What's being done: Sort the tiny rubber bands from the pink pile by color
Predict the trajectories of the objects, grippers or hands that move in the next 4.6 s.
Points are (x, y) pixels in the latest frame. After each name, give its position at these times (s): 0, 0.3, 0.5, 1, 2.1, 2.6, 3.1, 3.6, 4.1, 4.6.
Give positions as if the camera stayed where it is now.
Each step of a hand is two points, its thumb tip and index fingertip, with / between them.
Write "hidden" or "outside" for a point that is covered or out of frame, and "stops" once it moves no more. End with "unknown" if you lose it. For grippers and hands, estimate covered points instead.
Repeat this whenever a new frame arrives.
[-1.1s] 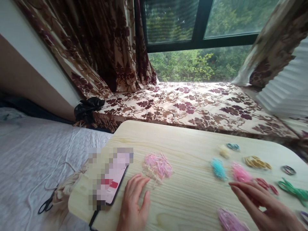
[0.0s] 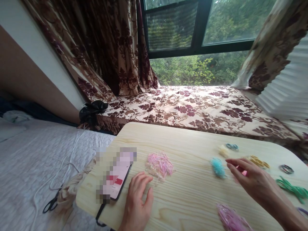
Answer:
tiny pale rubber band: hidden hidden hidden hidden (157, 154) (164, 158) (224, 158) (222, 160) hidden hidden
right hand: (226, 162)/(224, 164) (222, 171)/(219, 168) (194, 173)/(192, 171) (164, 156)/(160, 160) (158, 154)/(158, 159) (163, 157)/(164, 161) (227, 159)/(225, 159) (222, 161)/(220, 163) (197, 181)/(194, 179) (172, 176)/(165, 169)

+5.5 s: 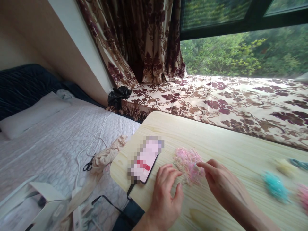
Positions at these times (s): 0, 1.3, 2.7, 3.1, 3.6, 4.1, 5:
tiny pink rubber band: hidden (196, 163) (301, 197) outside hidden hidden hidden
right hand: (205, 168)/(195, 165) (198, 162)/(197, 169) (298, 194)/(297, 203) outside unknown

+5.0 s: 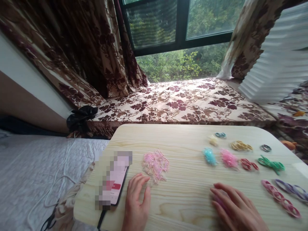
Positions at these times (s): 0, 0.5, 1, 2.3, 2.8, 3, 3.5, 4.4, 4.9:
tiny pink rubber band: hidden hidden hidden hidden hidden hidden (167, 169) (172, 174) (170, 175)
right hand: (216, 204)/(211, 190) (175, 185)/(165, 177) (170, 181)/(160, 177) (169, 166)/(159, 168) (167, 168)/(158, 174) (170, 166)/(162, 171) (169, 169)/(167, 170) (171, 175)/(174, 179) (170, 174)/(173, 180)

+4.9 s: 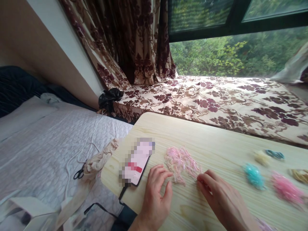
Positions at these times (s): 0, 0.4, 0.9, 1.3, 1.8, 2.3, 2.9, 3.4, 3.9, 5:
tiny pink rubber band: (197, 180) (203, 181) (278, 187) (267, 174) hidden hidden hidden hidden hidden hidden
tiny pink rubber band: hidden hidden hidden hidden hidden hidden hidden hidden (165, 161) (276, 181)
left hand: (167, 181)/(173, 176) (167, 181)/(173, 177) (168, 181)/(173, 177) (169, 180)/(172, 175) (168, 180)/(173, 176) (166, 180)/(172, 173) (158, 179)/(158, 162) (157, 179)/(156, 162) (156, 177)/(154, 162) (162, 177)/(162, 168)
right hand: (198, 179)/(200, 187) (203, 181)/(202, 186) (279, 191)/(273, 188) (270, 176)/(262, 178) (267, 200)/(257, 191) (196, 192)/(186, 185) (182, 168)/(176, 171) (172, 160)/(170, 166) (167, 159)/(167, 166) (280, 183)/(271, 184)

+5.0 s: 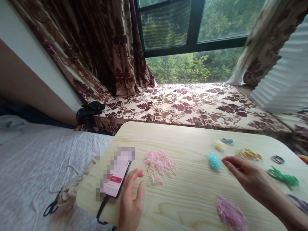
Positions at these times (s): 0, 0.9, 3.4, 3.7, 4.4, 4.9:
tiny pink rubber band: (223, 160) (236, 171) hidden hidden hidden hidden
tiny light pink rubber band: hidden hidden hidden (212, 214) (212, 214) (206, 211)
right hand: (223, 161)/(222, 164) (237, 174)/(228, 168) outside unknown

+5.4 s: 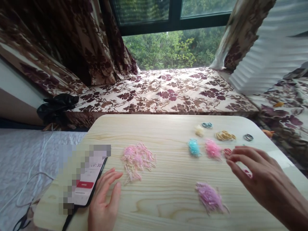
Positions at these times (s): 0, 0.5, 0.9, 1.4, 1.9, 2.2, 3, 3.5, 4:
tiny light pink rubber band: (227, 159) (233, 157) hidden hidden hidden hidden hidden hidden hidden
right hand: (227, 163)/(225, 162) (235, 161)/(232, 159) unknown

